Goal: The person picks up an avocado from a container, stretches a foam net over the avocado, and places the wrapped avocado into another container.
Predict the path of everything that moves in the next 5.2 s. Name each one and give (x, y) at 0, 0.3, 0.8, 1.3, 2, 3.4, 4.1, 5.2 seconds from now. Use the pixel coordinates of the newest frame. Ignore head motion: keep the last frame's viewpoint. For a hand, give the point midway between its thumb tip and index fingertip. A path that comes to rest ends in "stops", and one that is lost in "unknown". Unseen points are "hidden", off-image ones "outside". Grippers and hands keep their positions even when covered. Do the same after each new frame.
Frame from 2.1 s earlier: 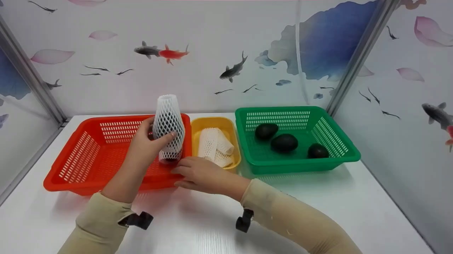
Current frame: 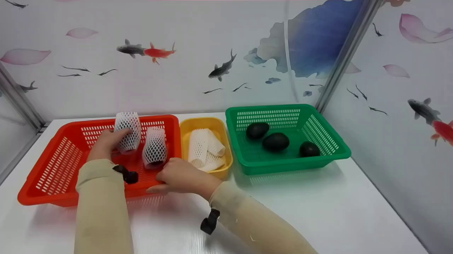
avocado wrapped in white foam net: (127, 132) (128, 139) (132, 147) (136, 152) stops
left hand: (130, 133) (133, 136) (140, 145) (146, 148) (142, 147) (118, 113) (150, 97) (244, 137)
right hand: (163, 190) (164, 190) (163, 190) (164, 189) (163, 189) (163, 190) (190, 152) (257, 132)

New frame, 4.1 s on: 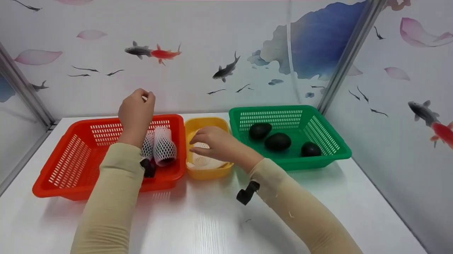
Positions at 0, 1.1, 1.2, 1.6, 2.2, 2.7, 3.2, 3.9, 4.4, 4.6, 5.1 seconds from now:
dark avocado: (277, 143) (277, 143) (277, 143) (277, 143) (278, 143) (278, 143) (281, 148) (275, 144) (268, 144) (267, 143) (253, 150)
left hand: (157, 97) (247, 136) (253, 142) (263, 165) (266, 164) (266, 164) (266, 164) (266, 164) (264, 162) (258, 153) (251, 149)
right hand: (195, 150) (259, 132) (262, 131) (271, 129) (277, 136) (278, 139) (280, 146) (273, 143) (267, 142) (265, 142) (254, 147)

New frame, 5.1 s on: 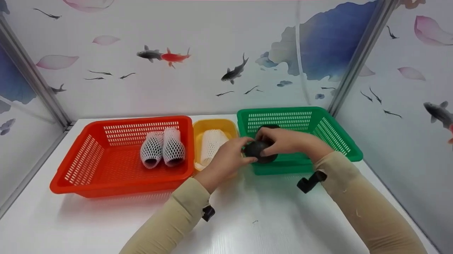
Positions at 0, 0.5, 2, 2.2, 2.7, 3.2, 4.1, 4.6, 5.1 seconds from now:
dark avocado: (260, 151) (251, 156) (233, 174) (231, 176) (228, 180) stops
left hand: (258, 150) (249, 155) (226, 173) (225, 175) (222, 180) (222, 182) (219, 183) (220, 180) (222, 181)
right hand: (261, 149) (251, 154) (247, 173) (245, 175) (241, 179) (240, 180) stops

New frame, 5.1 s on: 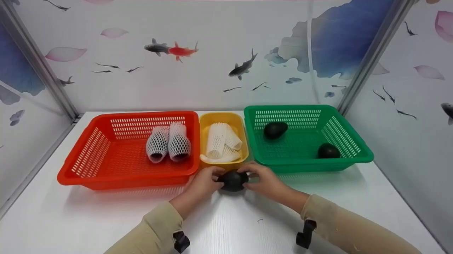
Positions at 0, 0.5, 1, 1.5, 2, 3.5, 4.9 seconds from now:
white foam net sleeve: (216, 140) (216, 140) (216, 140) (216, 140) (216, 140) (217, 141) (221, 151)
left hand: (228, 178) (227, 179) (228, 178) (232, 168) (220, 161) (218, 152) (202, 148)
right hand: (243, 180) (243, 183) (241, 183) (239, 177) (240, 176) (241, 176) (251, 165)

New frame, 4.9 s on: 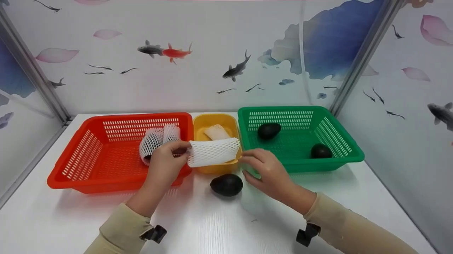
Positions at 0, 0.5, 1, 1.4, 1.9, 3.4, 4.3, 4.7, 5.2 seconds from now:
dark avocado: (226, 185) (226, 185) (226, 185) (226, 185) (226, 185) (226, 185) (226, 189) (230, 191) (241, 186)
white foam net sleeve: (214, 152) (218, 163) (221, 164) (224, 175) (224, 177) (207, 171) (206, 171) (206, 169) (207, 167)
left hand: (196, 150) (198, 159) (199, 159) (209, 163) (221, 178) (201, 169) stops
right hand: (244, 166) (241, 166) (240, 166) (239, 171) (237, 172) (235, 185) (233, 191) (236, 194) (249, 189)

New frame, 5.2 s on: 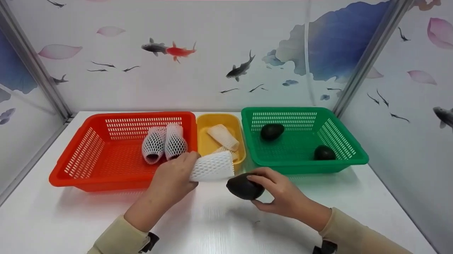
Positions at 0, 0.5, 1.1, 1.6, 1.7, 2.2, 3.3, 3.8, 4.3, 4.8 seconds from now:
dark avocado: (246, 186) (258, 177) (262, 175) (255, 176) (254, 176) (249, 176) (242, 176) (238, 175) stops
white foam net sleeve: (211, 167) (212, 164) (220, 171) (228, 175) (230, 176) (235, 176) stops
left hand: (203, 170) (205, 168) (214, 170) (222, 169) (223, 170) (230, 173) (231, 173) (234, 174) stops
right hand: (253, 190) (265, 181) (270, 179) (262, 180) (261, 180) (257, 179) (258, 179) (255, 177) (252, 178) (248, 178)

